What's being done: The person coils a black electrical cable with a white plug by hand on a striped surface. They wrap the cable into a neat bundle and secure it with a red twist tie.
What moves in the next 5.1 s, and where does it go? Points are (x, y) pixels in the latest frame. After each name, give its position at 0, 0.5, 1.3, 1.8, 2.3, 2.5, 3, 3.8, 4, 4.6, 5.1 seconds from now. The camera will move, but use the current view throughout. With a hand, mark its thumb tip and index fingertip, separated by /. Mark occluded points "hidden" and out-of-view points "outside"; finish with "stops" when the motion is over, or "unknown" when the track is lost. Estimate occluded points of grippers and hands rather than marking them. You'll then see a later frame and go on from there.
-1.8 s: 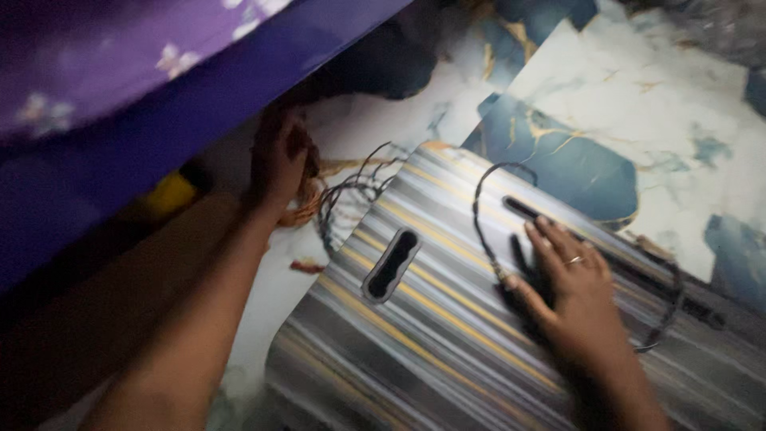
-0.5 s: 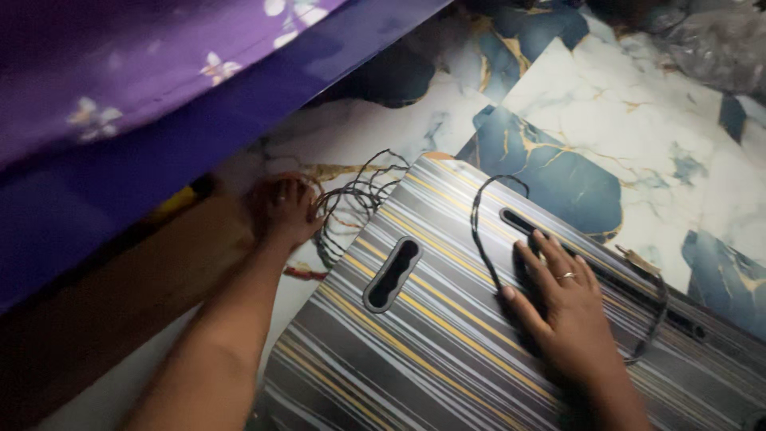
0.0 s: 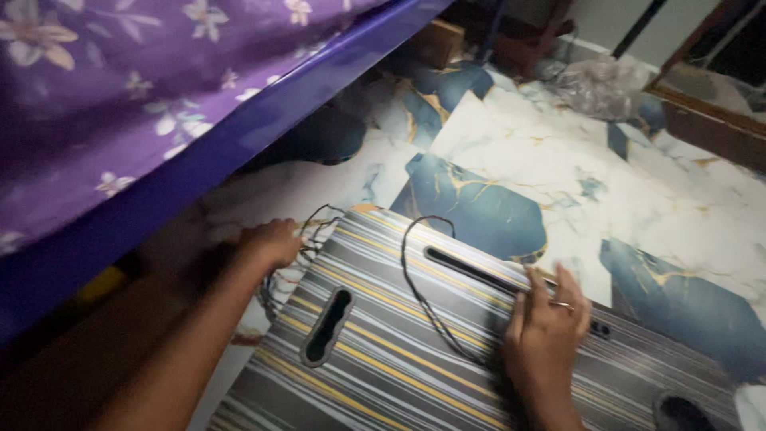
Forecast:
black cable with white plug: (485, 341) (542, 350) (633, 239) (635, 204) (648, 217) (656, 225) (635, 245) (576, 248) (526, 220) (489, 367) (488, 358)
left hand: (302, 241)/(292, 232) (475, 269)/(478, 225) (546, 90)/(574, 106) (563, 109)/(570, 81) (619, 177)/(588, 166) (627, 198)/(588, 161) (608, 185)/(620, 206) (552, 151)/(569, 169) (493, 115)/(501, 133) (478, 310)/(462, 322) (486, 335)/(498, 298)
right hand: (521, 297)/(532, 269) (622, 336)/(615, 318) (688, 233)/(648, 241) (671, 214)/(627, 208) (699, 198)/(655, 209) (690, 204)/(666, 218) (700, 210)/(653, 216) (528, 363)/(539, 367) (619, 389)/(644, 399) outside/(645, 426) (509, 350)/(526, 325)

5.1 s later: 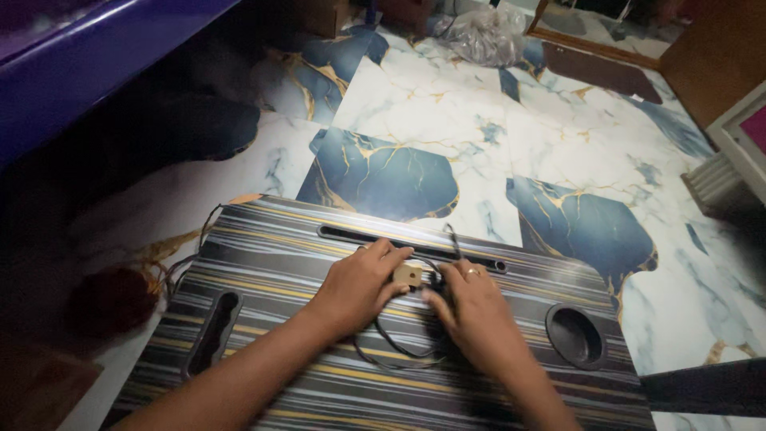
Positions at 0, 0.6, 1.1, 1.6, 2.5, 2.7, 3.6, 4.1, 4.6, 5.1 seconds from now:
black cable with white plug: (407, 311) (403, 323) (400, 305) (399, 270) (420, 259) (416, 259) (430, 285) (438, 306) (444, 299) (442, 309)
left hand: (404, 290)/(408, 252) (407, 295)/(411, 272) (389, 271)/(397, 262) (373, 221)/(360, 241) (371, 220)/(410, 248) (355, 216)/(399, 238) (417, 314)/(427, 257) (415, 358)/(441, 268) (414, 300)/(429, 278) (420, 317)/(426, 275)
right hand: (429, 297)/(442, 269) (420, 299)/(418, 287) (535, 308)/(554, 301) (555, 279)/(580, 325) (408, 278)/(401, 241) (383, 287)/(371, 262) (421, 354)/(396, 325) (461, 340)/(451, 294) (449, 362)/(456, 349) (366, 360)/(383, 359)

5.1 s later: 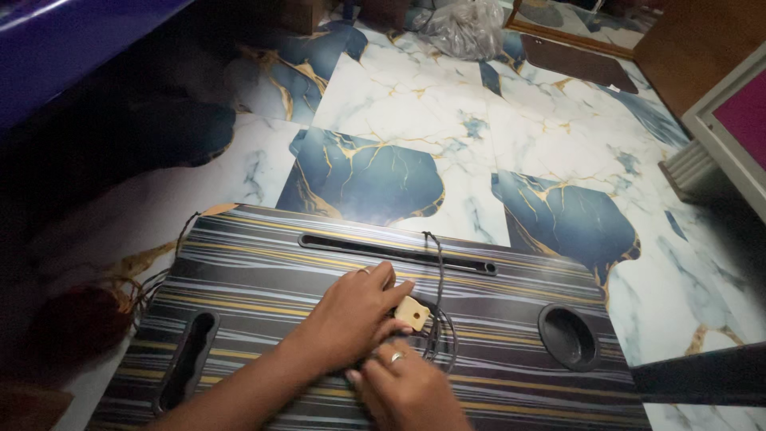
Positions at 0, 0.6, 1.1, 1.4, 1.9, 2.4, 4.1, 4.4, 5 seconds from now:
black cable with white plug: (429, 321) (413, 305) (417, 314) (422, 334) (414, 331) (410, 341) (418, 326) (414, 305) (410, 316)
left hand: (406, 330)/(411, 285) (385, 295)/(395, 259) (389, 297)/(398, 264) (399, 320)/(422, 292) (396, 323)/(407, 283) (382, 308)/(401, 296) (393, 290)/(397, 270) (388, 276)/(389, 274) (376, 249)/(371, 267)
right hand: (351, 378)/(369, 377) (497, 353)/(499, 315) (535, 388)/(559, 395) (553, 368)/(562, 336) (458, 411)/(436, 363) (490, 395)/(482, 337) (640, 283)/(627, 283) (424, 337)/(441, 291) (652, 360)/(682, 351)

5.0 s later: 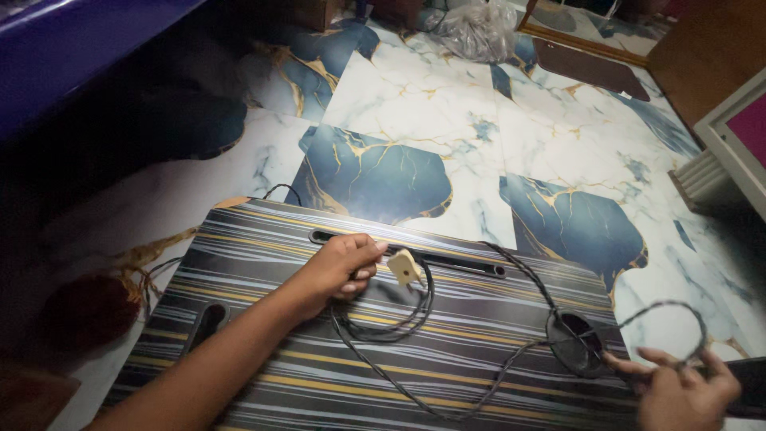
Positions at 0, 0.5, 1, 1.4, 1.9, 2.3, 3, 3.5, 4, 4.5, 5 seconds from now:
black cable with white plug: (413, 311) (408, 286) (416, 277) (427, 301) (417, 305) (417, 286) (418, 286) (420, 279) (421, 298) (414, 304) (416, 295)
left hand: (382, 244)/(376, 261) (356, 221)/(365, 244) (351, 213)/(361, 236) (384, 247)/(387, 273) (401, 271)/(396, 289) (420, 323)/(408, 272) (416, 369)/(415, 278) (389, 337)/(435, 305) (431, 328)/(410, 303) (433, 356)/(417, 298) (427, 365)/(426, 304)
right hand: (654, 362)/(685, 355) (442, 375)/(445, 336) (509, 363)/(504, 368) (490, 301)/(490, 297) (448, 334)/(416, 296) (439, 332)/(419, 301) (469, 373)/(456, 355) (446, 353)/(438, 305) (403, 398)/(400, 376) (462, 344)/(450, 342) (465, 314)/(468, 272)

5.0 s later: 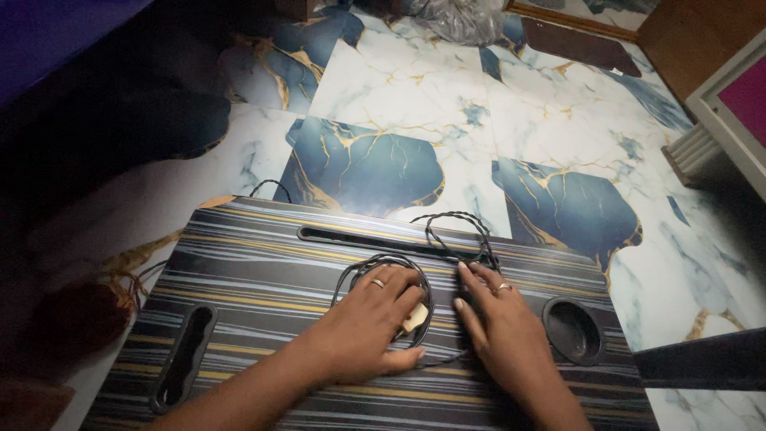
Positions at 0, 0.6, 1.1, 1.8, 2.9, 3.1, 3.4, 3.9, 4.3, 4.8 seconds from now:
black cable with white plug: (409, 287) (420, 277) (414, 254) (424, 264) (428, 324) (433, 317) (421, 287) (437, 271) (437, 294) (442, 292)
left hand: (423, 359)/(419, 297) (406, 332)/(431, 295) (396, 331)/(433, 305) (400, 320)/(404, 307) (377, 297)/(418, 299) (384, 298)/(415, 293) (406, 333)/(408, 279) (407, 344)/(411, 293) (400, 351)/(386, 309) (419, 350)/(428, 299)
right hand: (461, 304)/(462, 261) (499, 267)/(516, 244) (432, 337)/(431, 276) (426, 333)/(428, 312) (587, 288)/(583, 252) (675, 298)/(676, 285) (697, 332)/(711, 334) (423, 379)/(416, 281) (435, 354)/(449, 314) (441, 340)/(447, 319)

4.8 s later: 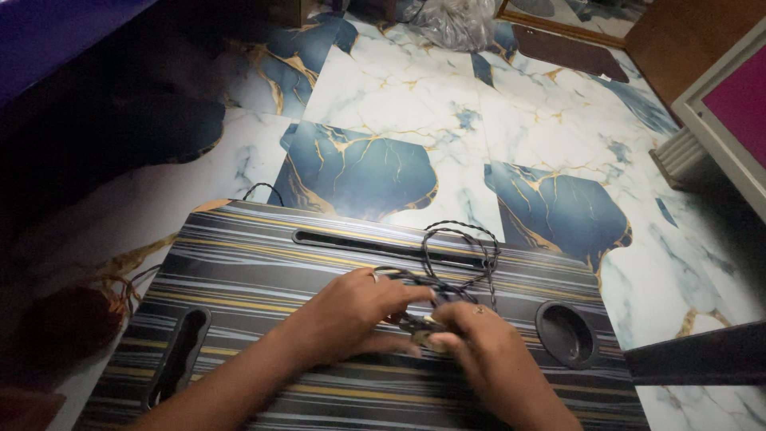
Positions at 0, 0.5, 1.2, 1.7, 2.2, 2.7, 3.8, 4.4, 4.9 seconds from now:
black cable with white plug: (437, 293) (462, 300) (452, 238) (469, 236) (468, 207) (460, 196) (481, 167) (472, 224) (453, 219)
left hand: (415, 351)/(424, 300) (443, 232)/(450, 245) (481, 197)/(470, 197) (504, 154)/(483, 190) (482, 107)/(481, 156) (486, 100)/(469, 145) (476, 82)/(473, 128) (518, 129)/(503, 184) (504, 149)/(482, 186)
right hand: (436, 340)/(443, 320) (511, 248)/(494, 249) (509, 182)/(491, 197) (492, 172)/(488, 188) (507, 149)/(496, 155) (480, 185)/(475, 181) (506, 135)/(493, 149) (502, 133)/(496, 156) (508, 161)/(500, 127)

